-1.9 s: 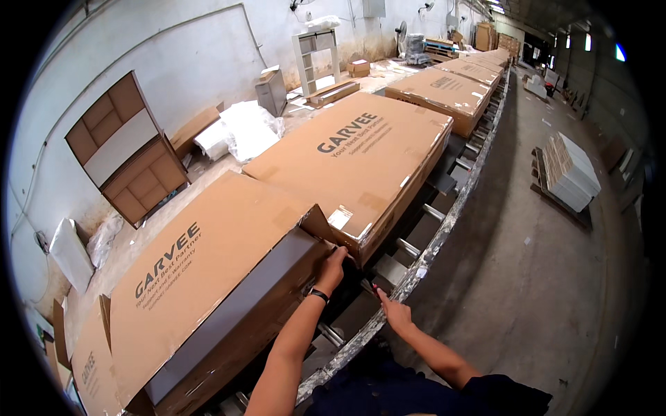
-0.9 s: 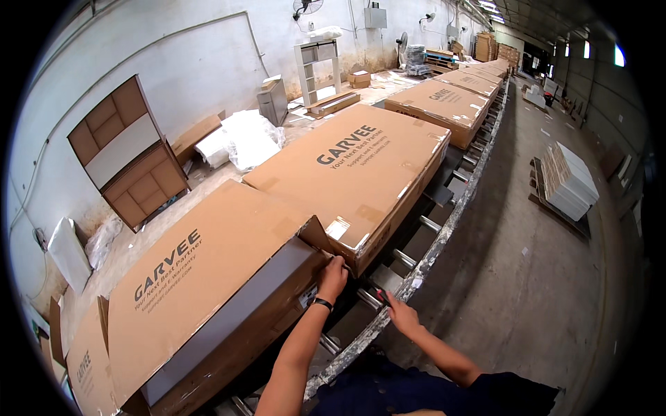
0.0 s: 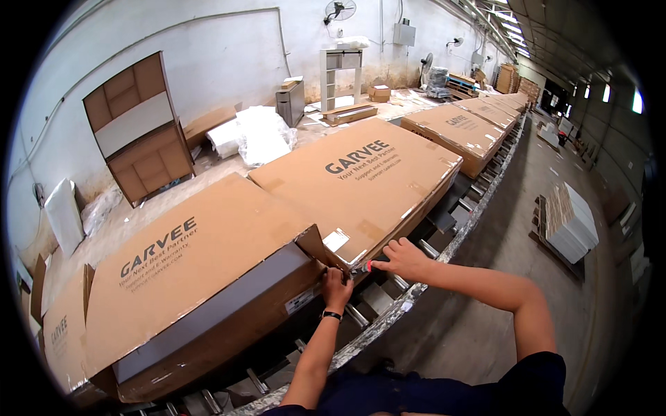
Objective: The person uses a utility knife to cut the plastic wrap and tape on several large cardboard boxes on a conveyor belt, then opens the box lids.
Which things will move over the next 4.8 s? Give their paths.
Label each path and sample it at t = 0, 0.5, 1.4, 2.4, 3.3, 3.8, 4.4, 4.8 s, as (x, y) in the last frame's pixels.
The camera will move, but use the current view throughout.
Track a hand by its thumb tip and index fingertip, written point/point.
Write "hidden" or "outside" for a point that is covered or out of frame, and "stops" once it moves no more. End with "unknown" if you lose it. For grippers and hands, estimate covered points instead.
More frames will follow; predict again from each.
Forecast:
red and black utility knife: (370, 266) (373, 261) (386, 293) (355, 305) (381, 264) (444, 193) stops
left hand: (349, 279)/(342, 276) (342, 282)/(335, 278) (340, 278)/(334, 279) (375, 249)/(375, 230) (349, 247)/(345, 227) (350, 263)/(347, 254) (382, 224)/(382, 221) (383, 226)/(380, 225)
right hand: (388, 265)/(374, 264) (393, 256)/(376, 256) (393, 292)/(382, 290) (358, 318)/(363, 303) (397, 274)/(387, 261) (451, 204)/(446, 193) (445, 210)/(441, 196) (453, 202)/(445, 190)

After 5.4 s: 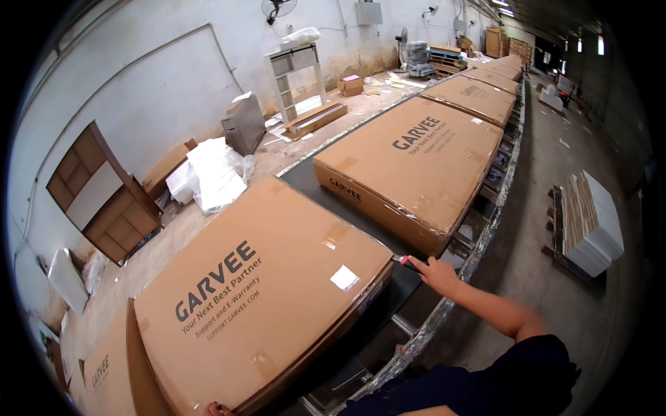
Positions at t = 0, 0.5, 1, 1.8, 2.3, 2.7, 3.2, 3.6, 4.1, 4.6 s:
red and black utility knife: (407, 261) (443, 223) (325, 193) (294, 186) (343, 217) (366, 237) (401, 267) (406, 280) (416, 284) (429, 273)
left hand: (217, 406)/(218, 404) (282, 354)/(279, 352) (329, 315)/(330, 312) (338, 315)/(340, 315) (329, 312)/(332, 312) (325, 309)/(327, 309) (358, 248)/(347, 237) (357, 249)/(352, 243) (371, 245)/(363, 243) (376, 244)/(369, 229)
right hand: (422, 276)/(410, 258) (453, 230)/(443, 221) (324, 191)/(318, 188) (295, 190)/(296, 195) (344, 223)/(347, 226) (393, 251)/(400, 253) (413, 287)/(404, 266) (421, 303)/(410, 281) (427, 298)/(418, 281) (443, 275)/(430, 268)

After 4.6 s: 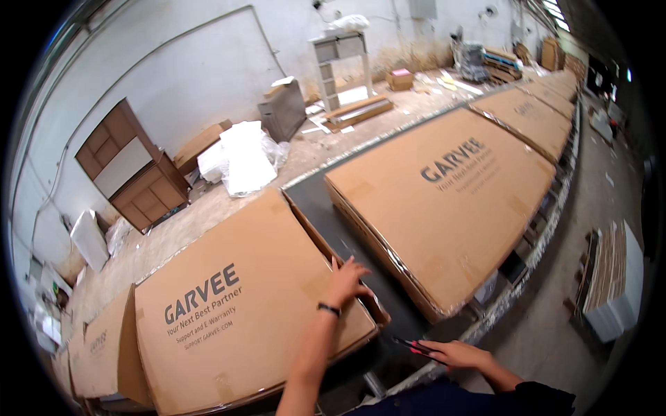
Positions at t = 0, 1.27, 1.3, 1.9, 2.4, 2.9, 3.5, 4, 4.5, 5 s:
red and black utility knife: (416, 346) (401, 247) (401, 253) (415, 276) (454, 324) (452, 332) (456, 338) (459, 342) (444, 334) (469, 335)
left hand: (371, 294)/(368, 274) (337, 264)/(340, 258) (336, 264)/(340, 258) (335, 262)/(340, 257) (416, 281)/(401, 263) (416, 291)/(406, 268) (417, 294)/(409, 265) (408, 299)/(399, 270) (405, 302)/(395, 276) (316, 369)/(298, 357)
right hand: (430, 354)/(420, 340) (399, 242)/(394, 243) (405, 250)/(400, 252) (422, 276)/(428, 282) (461, 338)/(454, 321) (453, 347)/(453, 333) (460, 340)/(454, 324) (465, 351)/(461, 334) (451, 346)/(446, 328) (477, 351)/(474, 333)

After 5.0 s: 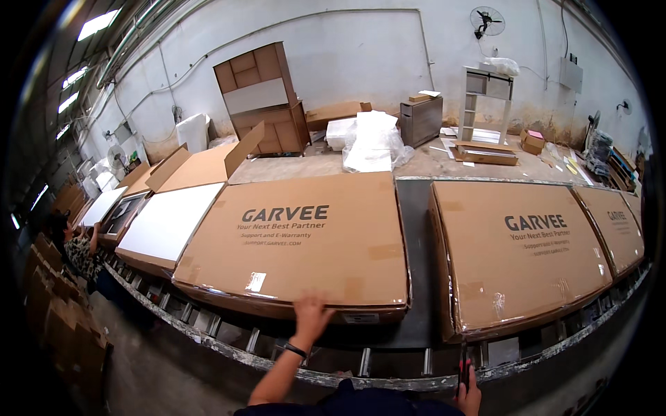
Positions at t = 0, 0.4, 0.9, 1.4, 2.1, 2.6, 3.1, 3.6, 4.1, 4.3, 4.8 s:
red and black utility knife: (464, 369) (421, 326) (454, 308) (465, 335) (490, 331) (487, 316) (443, 406) (459, 368) (448, 358) (445, 350) (420, 384)
large GARVEE cardboard box: (297, 244) (296, 244) (296, 233) (309, 227) (323, 213) (327, 236) stops
left hand: (338, 313)/(333, 295) (322, 308)/(315, 289) (316, 299)/(314, 285) (321, 102)/(310, 80) (355, 182)/(352, 176) (381, 283)/(392, 274) (461, 335)/(479, 313) (439, 326)/(455, 298) (433, 327)/(450, 303) (442, 328)/(455, 303) (491, 321)/(508, 287)
right hand: (459, 388)/(468, 370) (421, 343)/(430, 323) (444, 325)/(465, 312) (451, 345)/(473, 335) (484, 339)/(498, 331) (483, 325)/(494, 317) outside/(448, 411) (459, 377)/(467, 363) (450, 361)/(460, 348) (446, 353)/(459, 341) (408, 393)/(429, 384)

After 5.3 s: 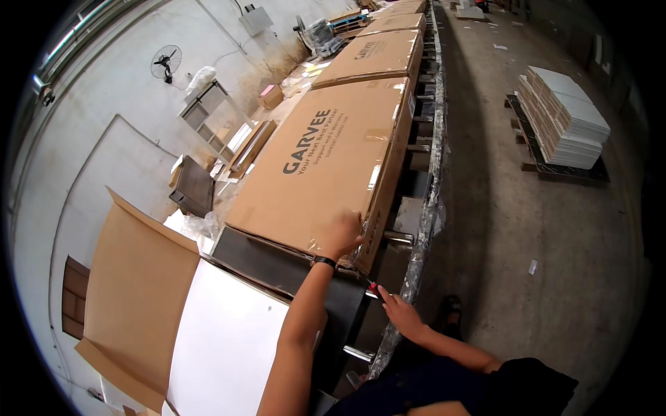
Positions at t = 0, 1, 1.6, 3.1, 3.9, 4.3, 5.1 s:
red and black utility knife: (377, 291) (407, 300) (391, 291) (366, 242) (399, 149) (394, 144) (410, 98)
large GARVEE cardboard box: (325, 166) (325, 166) (325, 166) (325, 166) (335, 156) (328, 159) (334, 147)
left hand: (361, 240)/(359, 213) (333, 279)/(335, 257) (328, 282)/(333, 276) (348, 276)/(343, 277) (321, 248)/(328, 255) (372, 165)/(355, 161) (374, 155)/(364, 154)
right hand: (383, 307)/(380, 288) (416, 313)/(407, 294) (399, 305)/(392, 287) (389, 228)/(368, 238) (410, 157)/(391, 150) (410, 139)/(393, 137) (422, 101)/(409, 97)

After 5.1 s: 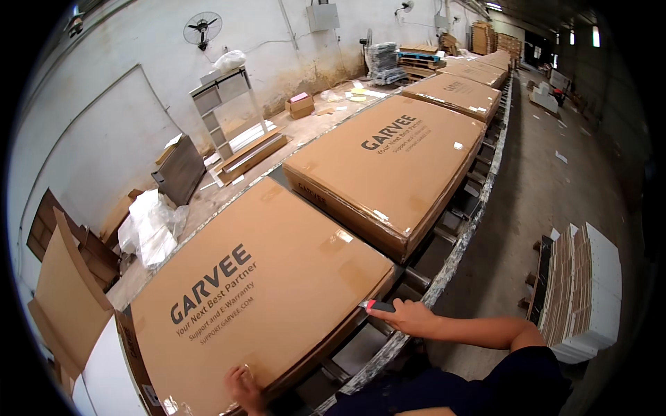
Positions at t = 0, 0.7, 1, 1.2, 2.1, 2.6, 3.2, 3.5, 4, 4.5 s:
red and black utility knife: (377, 306) (425, 204) (328, 189) (279, 183) (288, 187) (360, 227) (386, 253) (402, 269) (399, 266) (404, 271)
left hand: (257, 375)/(247, 366) (346, 322)/(331, 303) (347, 318)/(330, 302) (352, 319)/(333, 304) (359, 318)/(335, 303) (346, 309)/(337, 298) (360, 243)/(355, 240) (366, 246)/(358, 246) (363, 251)/(361, 248) (373, 260)/(370, 259)
right hand: (391, 321)/(374, 308) (440, 211)/(422, 201) (329, 186)/(323, 186) (283, 183)/(280, 183) (283, 187)/(287, 189) (355, 237)/(360, 237) (406, 265)/(406, 267) (416, 276)/(405, 266) (412, 276)/(404, 267) (427, 289)/(408, 268)

